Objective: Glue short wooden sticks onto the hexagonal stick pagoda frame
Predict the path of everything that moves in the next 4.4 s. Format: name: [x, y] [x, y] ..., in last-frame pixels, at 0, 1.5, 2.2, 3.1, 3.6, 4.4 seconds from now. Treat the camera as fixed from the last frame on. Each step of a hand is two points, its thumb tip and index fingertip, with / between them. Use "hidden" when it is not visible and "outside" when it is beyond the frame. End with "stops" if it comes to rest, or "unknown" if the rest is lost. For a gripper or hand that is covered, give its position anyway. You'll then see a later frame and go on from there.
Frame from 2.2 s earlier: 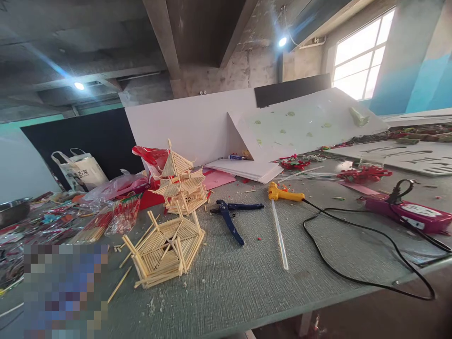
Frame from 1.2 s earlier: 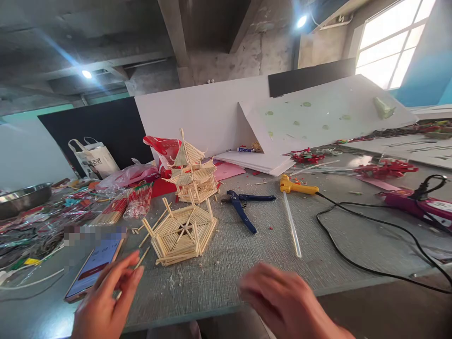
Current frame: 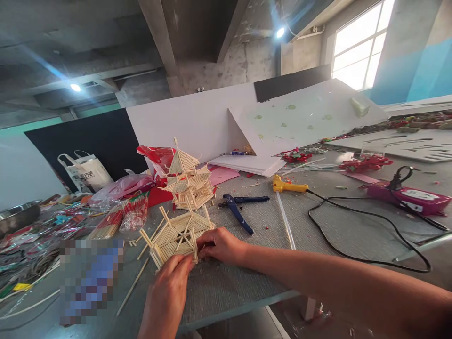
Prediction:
hexagonal wooden stick frame: [182, 238] [183, 236] [181, 236] [181, 236] [178, 239] [173, 239]
left hand: [189, 263]/[196, 257] [186, 263]/[190, 259] [189, 261]/[194, 261] [187, 264]/[194, 263] [136, 284]/[140, 269] [128, 292]/[126, 303]
right hand: [201, 258]/[195, 259] [197, 261]/[186, 257] [194, 259]/[192, 252] [192, 260]/[188, 256] [209, 252]/[204, 254] [189, 272]/[183, 274]

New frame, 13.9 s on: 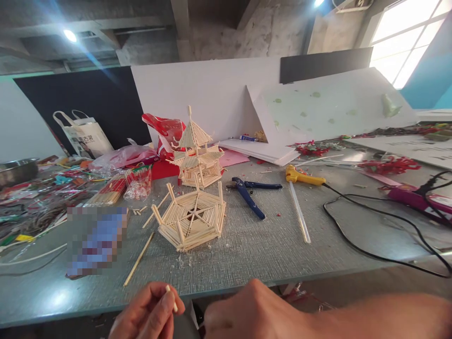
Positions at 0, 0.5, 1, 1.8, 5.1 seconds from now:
short wooden stick: hidden hidden [166, 277] [170, 248] [175, 246]
right hand: [209, 319]/outside [215, 299]/[223, 313] [244, 252]/[240, 260] [241, 246]/[243, 259] [247, 198]/[256, 198]

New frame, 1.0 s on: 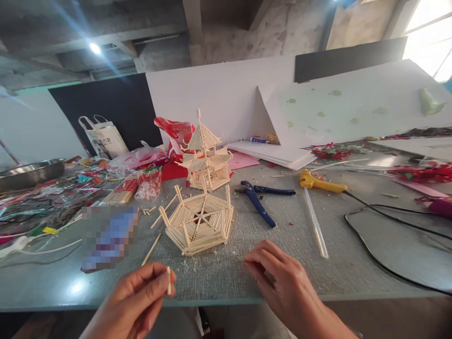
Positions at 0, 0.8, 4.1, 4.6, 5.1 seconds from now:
short wooden stick: [169, 281] [174, 251] [179, 249] [182, 250] [182, 253]
left hand: [174, 270]/[174, 290] [183, 242]/[176, 253] [184, 247]/[181, 251] [185, 248]/[180, 250] [186, 252]/[178, 255]
right hand: [251, 262]/[247, 270] [248, 254]/[250, 269] [255, 203]/[265, 203] unknown

